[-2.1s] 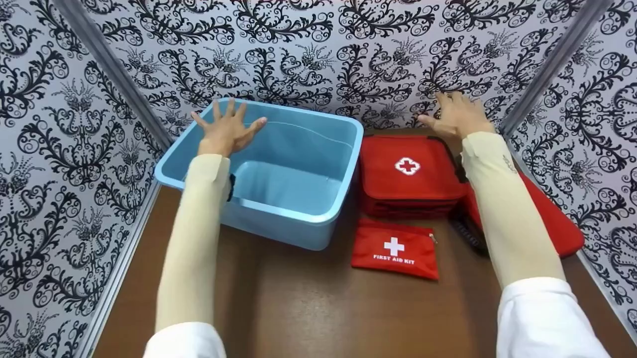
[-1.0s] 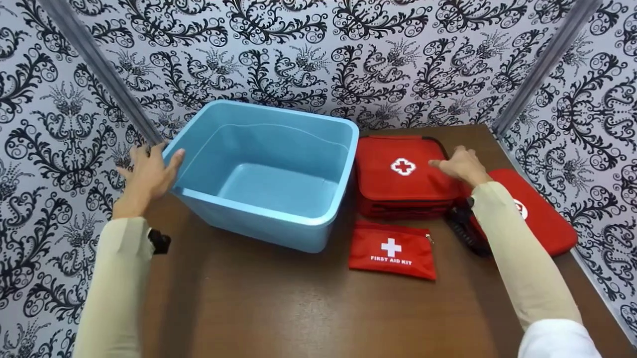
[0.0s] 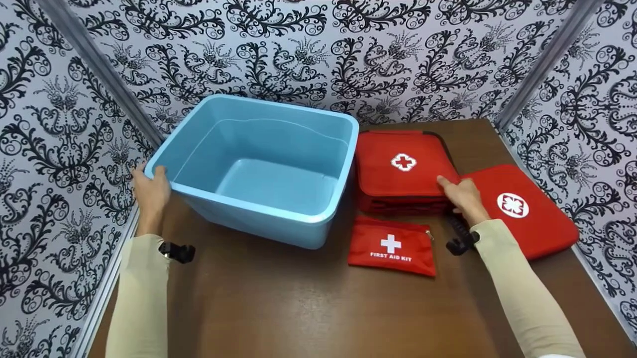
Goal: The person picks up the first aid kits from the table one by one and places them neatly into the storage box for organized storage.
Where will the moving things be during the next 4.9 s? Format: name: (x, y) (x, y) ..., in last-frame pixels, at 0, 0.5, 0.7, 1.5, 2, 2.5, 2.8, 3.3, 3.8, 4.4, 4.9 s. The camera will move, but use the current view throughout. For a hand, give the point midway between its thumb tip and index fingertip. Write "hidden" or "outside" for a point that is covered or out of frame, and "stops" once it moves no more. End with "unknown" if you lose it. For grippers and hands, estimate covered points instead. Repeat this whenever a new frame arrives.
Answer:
red soft first aid bag with cross emblem: (404, 171) (404, 171) (404, 171) (399, 171) (398, 170) (397, 168) (399, 167) (405, 170) (419, 161) (445, 131) (433, 118)
left hand: (153, 167) (155, 173) (157, 175) (160, 175) stops
right hand: (452, 182) (446, 188) (449, 187) (446, 188) (443, 188) (443, 182) (445, 183) (453, 185) (473, 174) (506, 152) (497, 143)

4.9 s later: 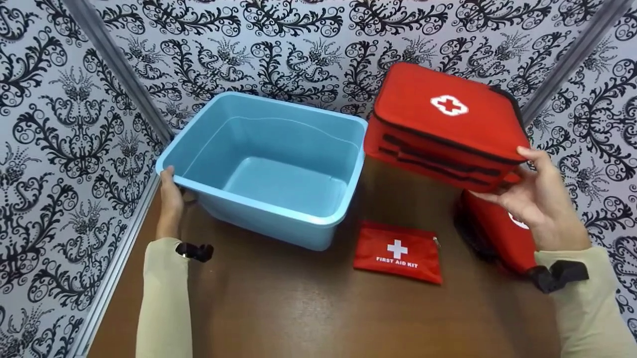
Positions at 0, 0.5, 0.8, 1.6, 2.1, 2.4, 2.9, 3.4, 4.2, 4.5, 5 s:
red soft first aid bag with cross emblem: (448, 125) (406, 117) (369, 120) (307, 137) (295, 141) (285, 145) (275, 145) (274, 154) (258, 156) stops
right hand: (512, 153) (473, 140) (435, 140) (362, 148) (331, 150) (315, 151) (302, 151) (293, 159) (267, 159) (260, 157) (268, 166)

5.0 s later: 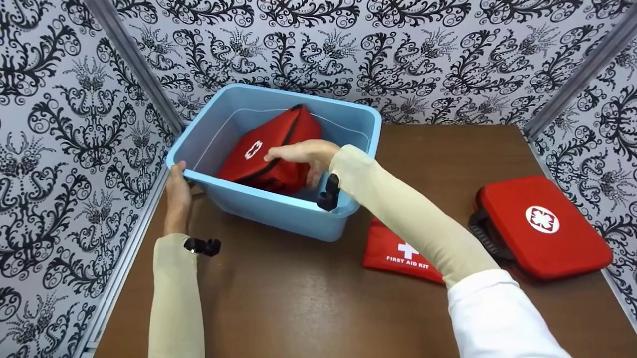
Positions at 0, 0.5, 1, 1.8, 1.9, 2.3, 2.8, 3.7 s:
red soft first aid bag with cross emblem: (269, 154) (270, 154) (270, 158) (267, 167) stops
right hand: (279, 161) (291, 151) (300, 156) (306, 199) (312, 197) (316, 176) (304, 145) (428, 142)

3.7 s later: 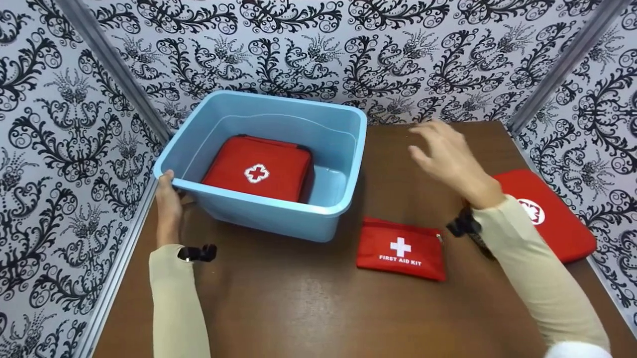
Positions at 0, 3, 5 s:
red hard first aid case with black handle: (535, 214) (524, 217) (482, 148)
right hand: (414, 141) (562, 238) (533, 176)

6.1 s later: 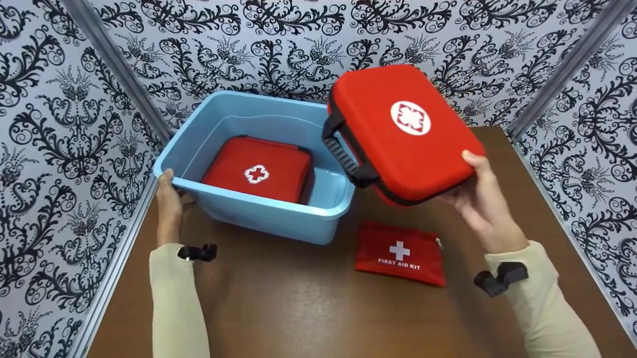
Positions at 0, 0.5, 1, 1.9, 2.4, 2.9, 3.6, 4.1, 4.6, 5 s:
red hard first aid case with black handle: (404, 131) (364, 119) (318, 122) (262, 138) (259, 139) (255, 149) (251, 157) stops
right hand: (459, 150) (420, 135) (378, 125) (312, 115) (302, 123) (292, 132) (291, 144) (294, 154) stops

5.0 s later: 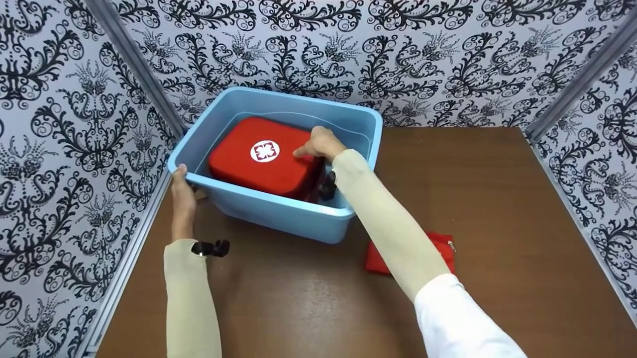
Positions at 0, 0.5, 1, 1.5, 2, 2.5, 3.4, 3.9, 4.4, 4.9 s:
flat red first aid kit pouch: (408, 254) (408, 254) (408, 254) (408, 254) (408, 254) (408, 254) (406, 256) (404, 257) (407, 249) (412, 234)
right hand: (303, 155) (297, 142) (312, 143) (366, 163) (402, 197) (422, 234) (425, 246) (426, 253) (430, 245) (440, 232)

